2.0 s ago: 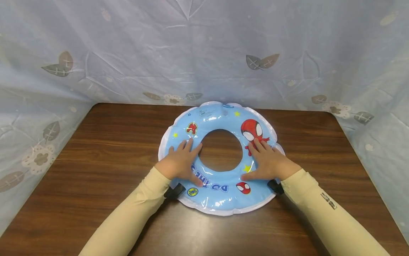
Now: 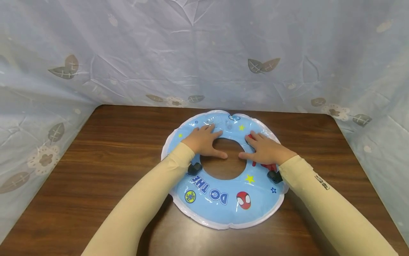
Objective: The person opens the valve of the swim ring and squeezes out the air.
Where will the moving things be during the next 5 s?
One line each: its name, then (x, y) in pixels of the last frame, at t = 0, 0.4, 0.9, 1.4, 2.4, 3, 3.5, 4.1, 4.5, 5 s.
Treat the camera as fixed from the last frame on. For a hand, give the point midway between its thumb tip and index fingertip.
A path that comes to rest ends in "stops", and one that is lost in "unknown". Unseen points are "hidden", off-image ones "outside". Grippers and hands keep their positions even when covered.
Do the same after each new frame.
left hand: (224, 143) (228, 137) (228, 136) (225, 138) (208, 167) (203, 167) unknown
right hand: (242, 146) (241, 140) (240, 138) (243, 144) (249, 166) (249, 170) (247, 175) (251, 170) (251, 171) (248, 171)

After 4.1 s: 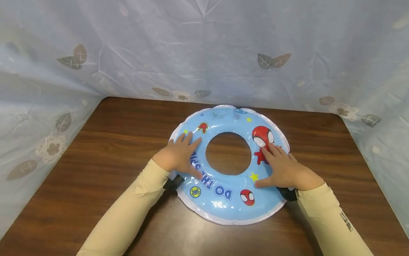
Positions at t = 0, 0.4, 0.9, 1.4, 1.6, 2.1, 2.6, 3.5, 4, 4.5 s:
left hand: (202, 157) (201, 157) (204, 163) (203, 166) (202, 164) (202, 160) (212, 153) (233, 134) (217, 119) (173, 107)
right hand: (257, 167) (257, 168) (253, 168) (254, 170) (254, 170) (255, 167) (254, 158) (244, 135) (262, 137) (283, 137)

